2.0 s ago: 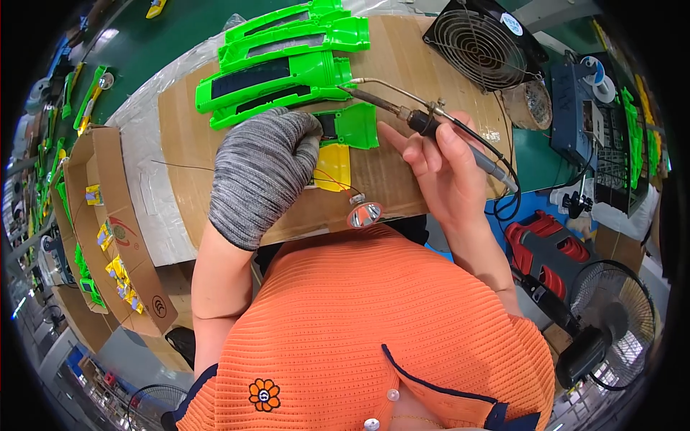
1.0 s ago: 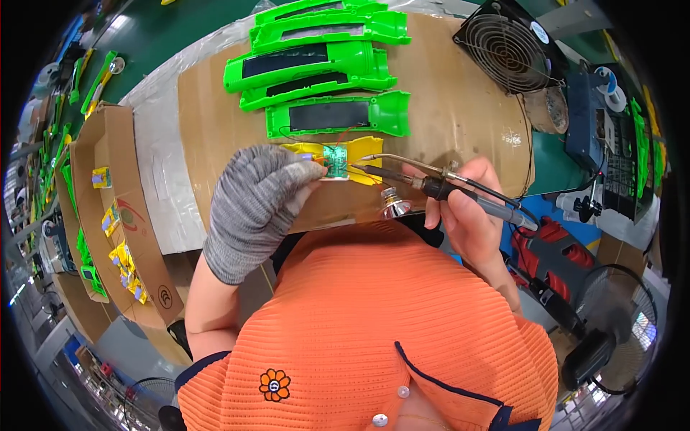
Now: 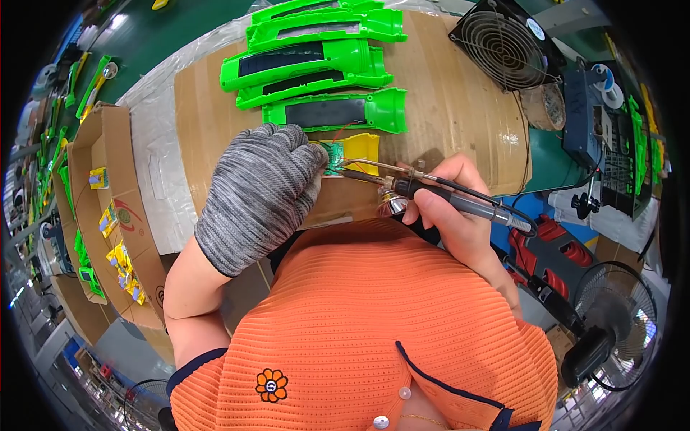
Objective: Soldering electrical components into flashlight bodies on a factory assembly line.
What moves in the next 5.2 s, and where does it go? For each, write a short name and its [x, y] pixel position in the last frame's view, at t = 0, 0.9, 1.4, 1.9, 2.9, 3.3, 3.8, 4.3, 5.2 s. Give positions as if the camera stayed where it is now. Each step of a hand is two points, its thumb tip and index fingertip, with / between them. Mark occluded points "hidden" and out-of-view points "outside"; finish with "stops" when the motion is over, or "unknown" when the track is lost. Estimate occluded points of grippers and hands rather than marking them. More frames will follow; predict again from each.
soldering iron: [408, 187] [477, 136] [484, 139] [485, 141] [501, 132] [484, 136] [476, 124] [485, 141] [496, 128]
yellow flashlight body with circuit board and reflector: [331, 157] [331, 157] [331, 182] [213, 2] [184, 11] stops
green flashlight shell with solar panel: [334, 112] [340, 112] [347, 152] outside outside stops
green flashlight shell with solar panel: [295, 59] [295, 59] [295, 59] [295, 59] [340, 43] [264, 40] [267, 58] stops
green flashlight shell with solar panel: hidden hidden hidden hidden hidden [295, 55] [324, 81] [312, 97] [312, 97]
left hand: [314, 171]/[316, 161] [293, 130]/[292, 105] [299, 206]/[329, 156] [196, 19]/outside [284, 67]/[278, 51] [201, 60]/[204, 41] [294, 122]/[288, 94] [167, 43]/[161, 23] [120, 18]/[115, 6]
right hand: [418, 194]/[432, 183] [492, 145]/[493, 145] [497, 147]/[500, 146] [498, 147]/[500, 149] [514, 136]/[510, 157] [489, 150]/[487, 149] [482, 130]/[480, 133] [493, 153]/[493, 149] [513, 138]/[509, 142]

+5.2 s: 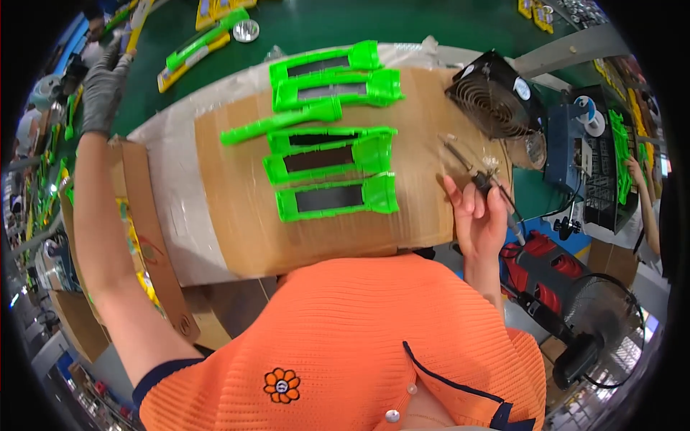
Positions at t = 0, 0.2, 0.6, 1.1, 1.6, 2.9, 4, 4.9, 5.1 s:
soldering iron: [482, 182] [475, 193] [467, 215] [414, 245] [396, 245] [391, 249] [466, 218] [430, 202] [407, 199]
yellow flashlight body with circuit board and reflector: [138, 27] [224, 137] [323, 233] [328, 239] [329, 241] [329, 241] [333, 241] [329, 254] [329, 254]
left hand: [137, 50]/[130, 34] [192, 189]/[181, 144] [282, 247]/[291, 218] [318, 249]/[319, 242] [317, 244]/[317, 238] [318, 246]/[320, 236] [322, 244]/[327, 234] [293, 207]/[284, 195] [300, 204]/[290, 194]
right hand: [496, 190]/[492, 193] [491, 203]/[487, 196] [480, 223]/[480, 210] [426, 249]/[435, 237] [407, 248]/[415, 239] [401, 255]/[411, 243] [479, 223]/[480, 218] [446, 210]/[450, 196] [419, 209]/[428, 196]

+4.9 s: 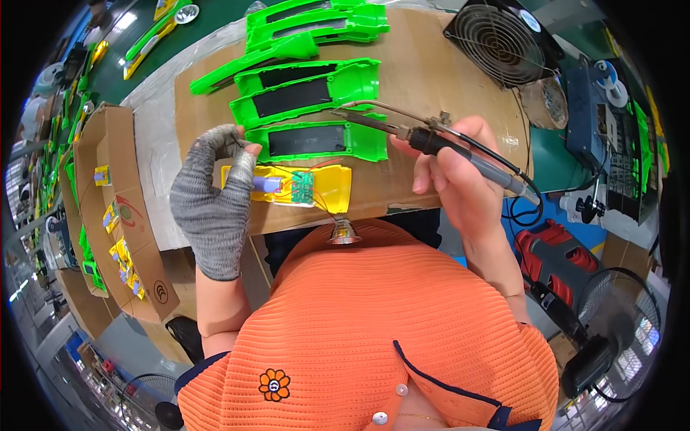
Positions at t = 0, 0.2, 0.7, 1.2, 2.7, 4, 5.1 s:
soldering iron: [426, 141] [396, 137] [400, 158] [387, 162] [459, 157] [464, 150] [417, 159]
green flashlight shell with solar panel: [314, 140] [326, 147] [347, 157] [350, 156] [362, 157] [350, 155] [349, 157]
left hand: [257, 149]/[246, 136] [270, 150]/[258, 138] [292, 153]/[299, 146] [293, 154]/[296, 150] [293, 149]/[293, 145] [339, 160]/[331, 153] [330, 164]/[331, 154]
right hand: [446, 151]/[451, 135] [411, 148]/[423, 135] [414, 158]/[426, 151] [401, 165]/[412, 156] [474, 163]/[477, 158] [485, 157]/[485, 146] [428, 163]/[439, 155]

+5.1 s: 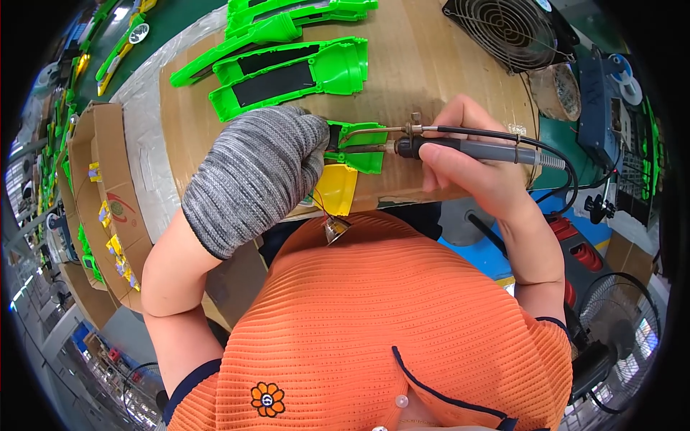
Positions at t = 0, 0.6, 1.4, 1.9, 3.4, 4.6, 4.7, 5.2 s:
soldering iron: [412, 148] [452, 130] [425, 113] [468, 126] [389, 196] [383, 195] [388, 197] [472, 125]
green flashlight shell with solar panel: [336, 144] [339, 145] [320, 123] [289, 122] [289, 122] [289, 122] [289, 122] [296, 118]
left hand: [315, 152]/[318, 141] [320, 151]/[319, 143] [305, 135]/[303, 126] [320, 249]/[339, 231] [269, 183]/[276, 166] [268, 186]/[281, 168] [266, 185]/[279, 167] [255, 143]/[262, 111]
right hand: [424, 152]/[437, 143] [470, 133]/[473, 132] [451, 121]/[449, 119] [491, 134]/[488, 136] [403, 204]/[416, 189] [398, 205]/[412, 191] [400, 205]/[417, 192] [493, 134]/[490, 132]

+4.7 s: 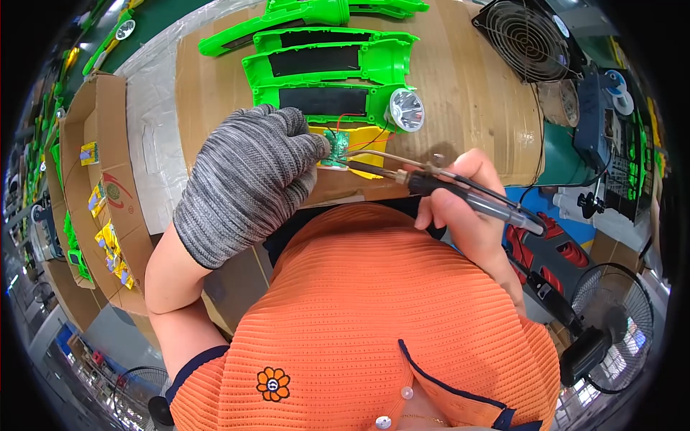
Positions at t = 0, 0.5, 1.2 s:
soldering iron: [424, 184] [497, 124] [504, 129]
yellow flashlight body with circuit board and reflector: [332, 148] [332, 148] [280, 94]
green flashlight shell with solar panel: [329, 103] [338, 101] [294, 55]
left hand: [303, 167]/[320, 148] [298, 120]/[312, 87] [245, 119]/[251, 40]
right hand: [435, 192]/[451, 180] [515, 133]/[512, 132] [514, 137]/[518, 141]

